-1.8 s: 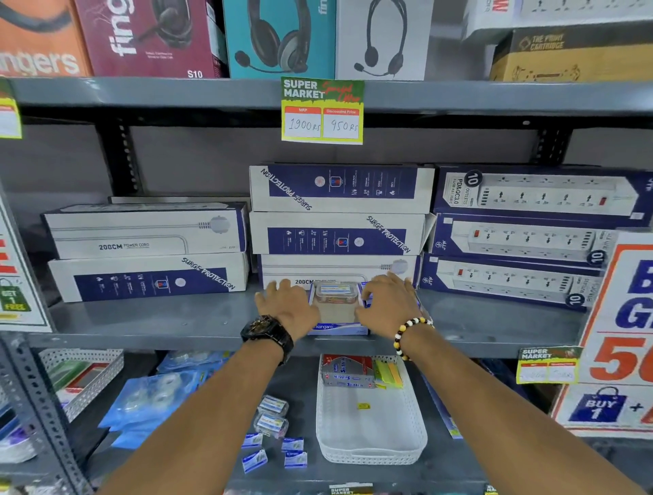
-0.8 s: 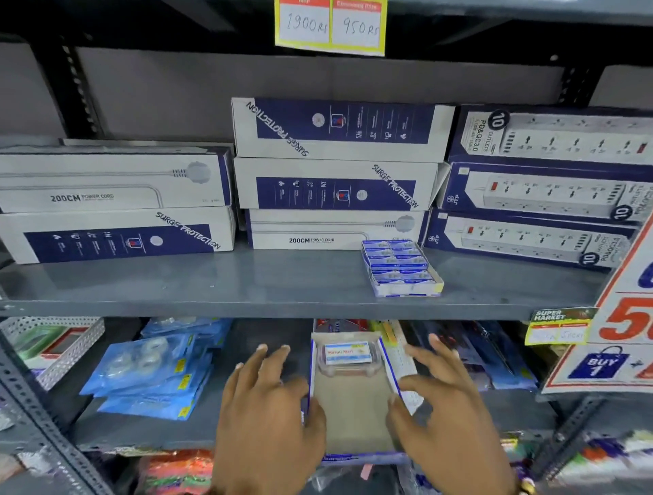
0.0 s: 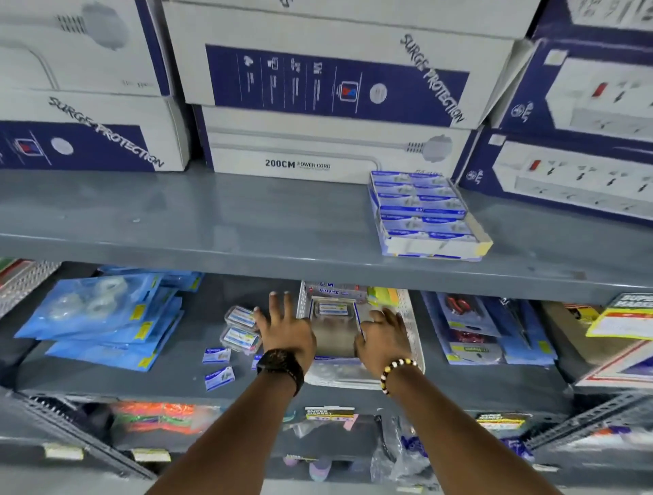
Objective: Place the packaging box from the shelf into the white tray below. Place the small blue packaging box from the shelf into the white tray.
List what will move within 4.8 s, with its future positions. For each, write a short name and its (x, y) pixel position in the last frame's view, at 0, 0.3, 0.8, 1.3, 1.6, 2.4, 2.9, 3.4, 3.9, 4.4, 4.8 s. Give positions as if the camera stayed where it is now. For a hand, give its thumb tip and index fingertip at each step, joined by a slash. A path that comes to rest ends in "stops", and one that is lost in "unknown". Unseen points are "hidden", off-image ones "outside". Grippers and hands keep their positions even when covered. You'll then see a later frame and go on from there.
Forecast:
display carton full of blue staple boxes: (423, 215) (423, 215) (423, 215) (413, 215) (411, 215) (422, 259) (414, 379) (388, 331) (379, 336) (376, 340) (372, 338)
left hand: (309, 330)/(304, 327) (310, 335)/(305, 332) (341, 383)/(334, 342) (399, 212)/(373, 200) (387, 207)/(361, 229) (393, 257)/(393, 296) (380, 414)/(374, 424) (368, 351)/(365, 360) (352, 341)/(357, 352) (362, 334)/(350, 317) (297, 373)/(271, 344)
right hand: (359, 335)/(362, 331) (357, 342)/(363, 336) (392, 365)/(396, 333) (489, 219)/(489, 234) (480, 224)/(487, 251) (514, 270)/(510, 301) (492, 418)/(488, 435) (428, 346)/(426, 355) (408, 342)/(409, 343) (408, 339)/(409, 321) (383, 342)/(384, 315)

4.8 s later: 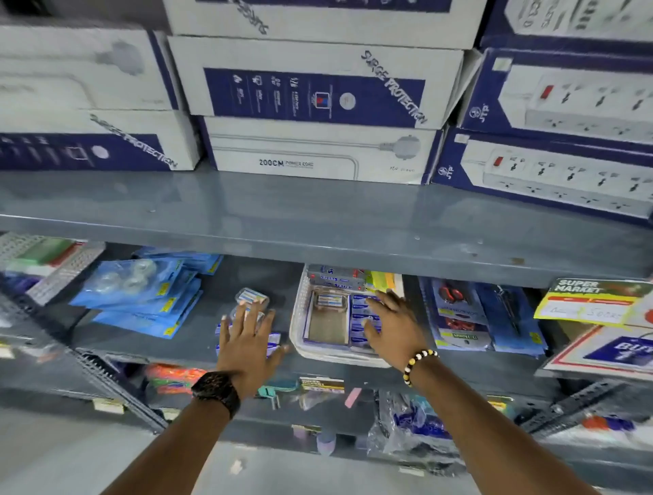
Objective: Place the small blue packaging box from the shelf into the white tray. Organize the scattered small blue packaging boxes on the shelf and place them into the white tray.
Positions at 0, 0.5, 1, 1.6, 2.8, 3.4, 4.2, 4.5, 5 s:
small blue staple box: (228, 348) (228, 348) (226, 348) (262, 323) hidden hidden hidden hidden hidden
small blue staple box: (269, 351) (269, 351) (269, 351) (269, 351) (269, 351) (270, 351) (364, 337) (362, 331) hidden
left hand: (287, 343)/(269, 319) (212, 352)/(203, 333) (213, 362)/(206, 325) (237, 361)/(230, 328) (234, 349)/(230, 324) (234, 350)/(233, 326) (236, 352)/(232, 332) (236, 351)/(232, 330) (235, 350)/(232, 327)
right hand: (366, 321)/(369, 298) (259, 331)/(260, 306) (230, 353)/(228, 337) (267, 332)/(270, 316) (301, 324)/(303, 311) (271, 358)/(280, 345) (369, 341)/(372, 329) (364, 343)/(368, 318) (279, 331)/(287, 314)

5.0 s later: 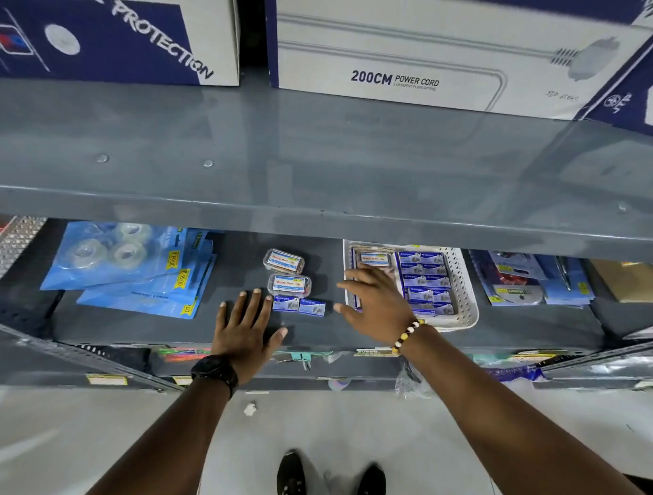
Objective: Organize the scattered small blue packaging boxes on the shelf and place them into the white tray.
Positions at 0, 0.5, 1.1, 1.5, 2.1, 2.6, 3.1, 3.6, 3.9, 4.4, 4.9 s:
small blue staple box: (312, 307) (309, 307) (366, 282) (450, 285) (436, 292) hidden hidden hidden hidden hidden hidden
small blue staple box: (286, 304) (286, 304) (286, 304) (286, 304) (286, 304) (286, 304) (292, 305) (378, 281) (443, 294) (443, 305) hidden
right hand: (339, 306)/(342, 283) (313, 316)/(314, 291) (372, 293)/(374, 272) (459, 296)/(457, 278) (429, 295)/(427, 268) (308, 314)/(308, 290) (300, 312)/(301, 295) (390, 294)/(386, 275) (453, 302)/(448, 283) (454, 310)/(446, 288) (365, 290)/(363, 268)

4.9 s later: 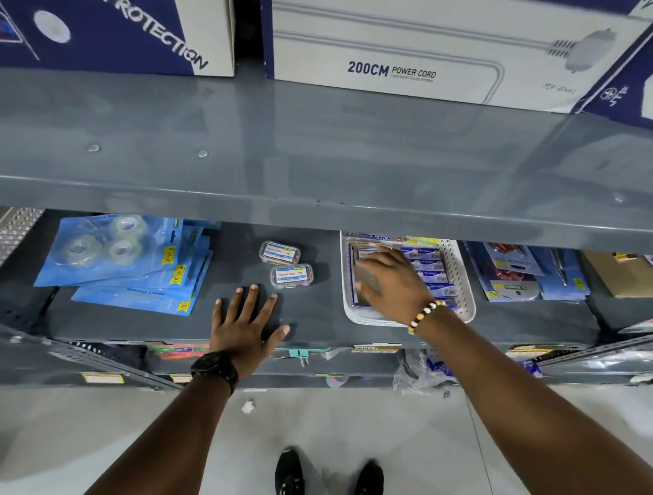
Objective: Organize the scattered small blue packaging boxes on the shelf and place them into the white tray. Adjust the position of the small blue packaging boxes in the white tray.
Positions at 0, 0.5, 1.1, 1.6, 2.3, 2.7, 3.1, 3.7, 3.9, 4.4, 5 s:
small clear plastic case with label: (292, 276) (288, 276) (358, 248) (373, 275) stops
small clear plastic case with label: (280, 253) (280, 253) (280, 253) (280, 253) (277, 254) (282, 250) (367, 266) (377, 293) (378, 294) (378, 294) hidden
left hand: (282, 325)/(271, 294) (283, 324)/(271, 292) (283, 324)/(271, 293) (282, 324)/(271, 293) (282, 324)/(271, 293) (282, 324)/(271, 293) (282, 325)/(271, 294) (282, 325)/(270, 292) (284, 325)/(272, 293) (380, 296)/(380, 274) (403, 300)/(404, 296)
right hand: (362, 285)/(361, 263) (297, 289)/(300, 261) (360, 264)/(371, 250) (377, 290)/(385, 265) (289, 265)/(297, 238) (286, 265)/(291, 245) (368, 283)/(372, 255) (385, 306)/(386, 266) (403, 298)/(406, 268) (452, 305)/(446, 278) (450, 305)/(444, 277)

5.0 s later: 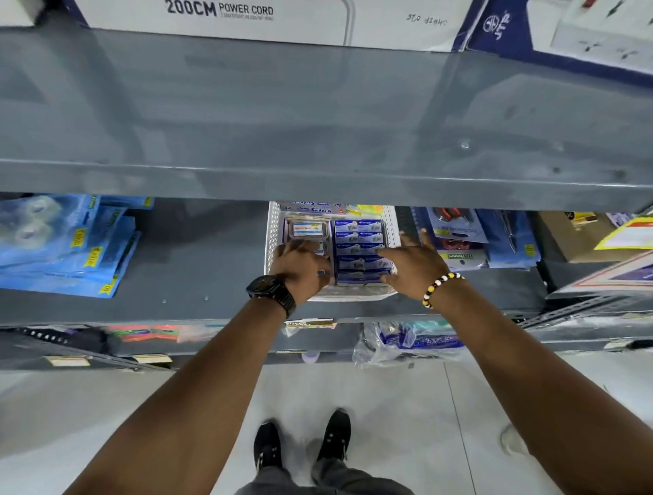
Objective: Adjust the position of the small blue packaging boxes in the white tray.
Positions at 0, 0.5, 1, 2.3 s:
left hand: (330, 273)/(334, 269) (334, 274)/(336, 272) (343, 278)/(342, 267) (306, 277)/(312, 266)
right hand: (382, 277)/(378, 249) (377, 278)/(376, 259) (357, 273)/(356, 272) (356, 278)/(349, 263)

